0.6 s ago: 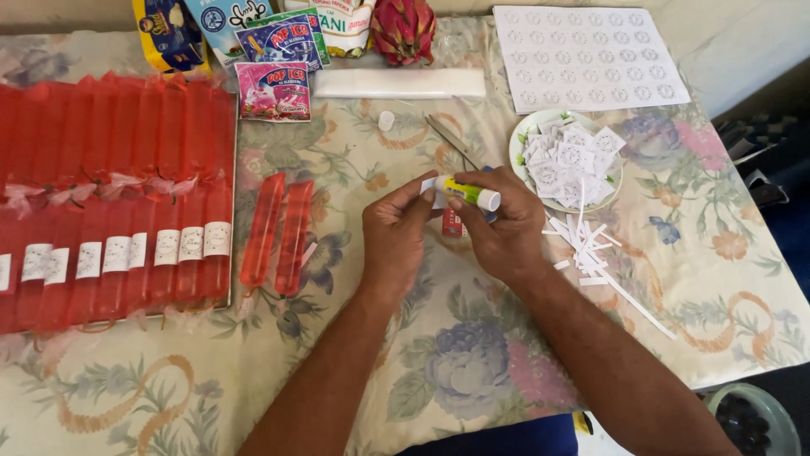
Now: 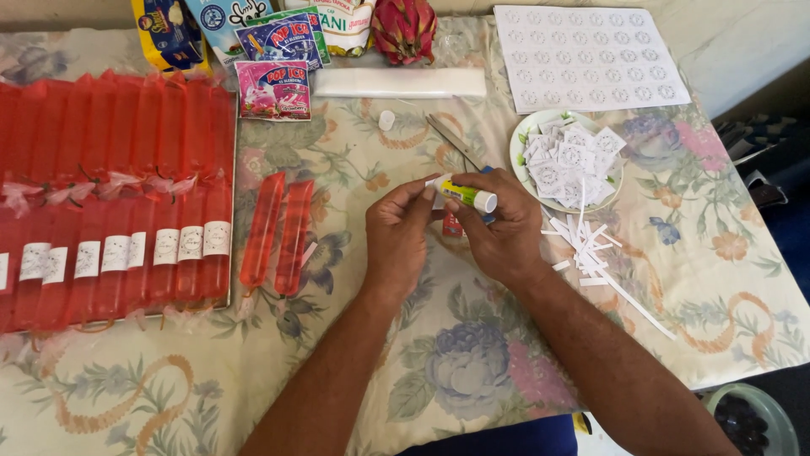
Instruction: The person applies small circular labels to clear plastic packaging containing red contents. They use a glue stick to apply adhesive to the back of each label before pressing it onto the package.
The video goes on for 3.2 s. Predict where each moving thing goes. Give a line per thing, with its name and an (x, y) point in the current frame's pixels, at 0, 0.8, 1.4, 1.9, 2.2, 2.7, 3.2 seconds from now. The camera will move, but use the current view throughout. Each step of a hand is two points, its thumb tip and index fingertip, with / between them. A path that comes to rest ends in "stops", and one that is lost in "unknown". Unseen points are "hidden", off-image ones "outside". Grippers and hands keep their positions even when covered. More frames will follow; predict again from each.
yellow and white glue stick: (467, 194) (469, 195) (491, 179) (480, 184) (467, 199) (479, 192) (487, 182)
left hand: (432, 188)/(443, 174) (429, 187)/(436, 172) (431, 189)/(438, 173) (426, 187)/(435, 174) (422, 186)/(430, 174) (414, 182)/(423, 175) (413, 183)/(420, 172)
right hand: (451, 198)/(455, 177) (452, 199)/(457, 179) (471, 183)/(476, 165) (460, 188)/(466, 169) (448, 200)/(452, 180) (456, 195)/(463, 175) (468, 183)/(477, 165)

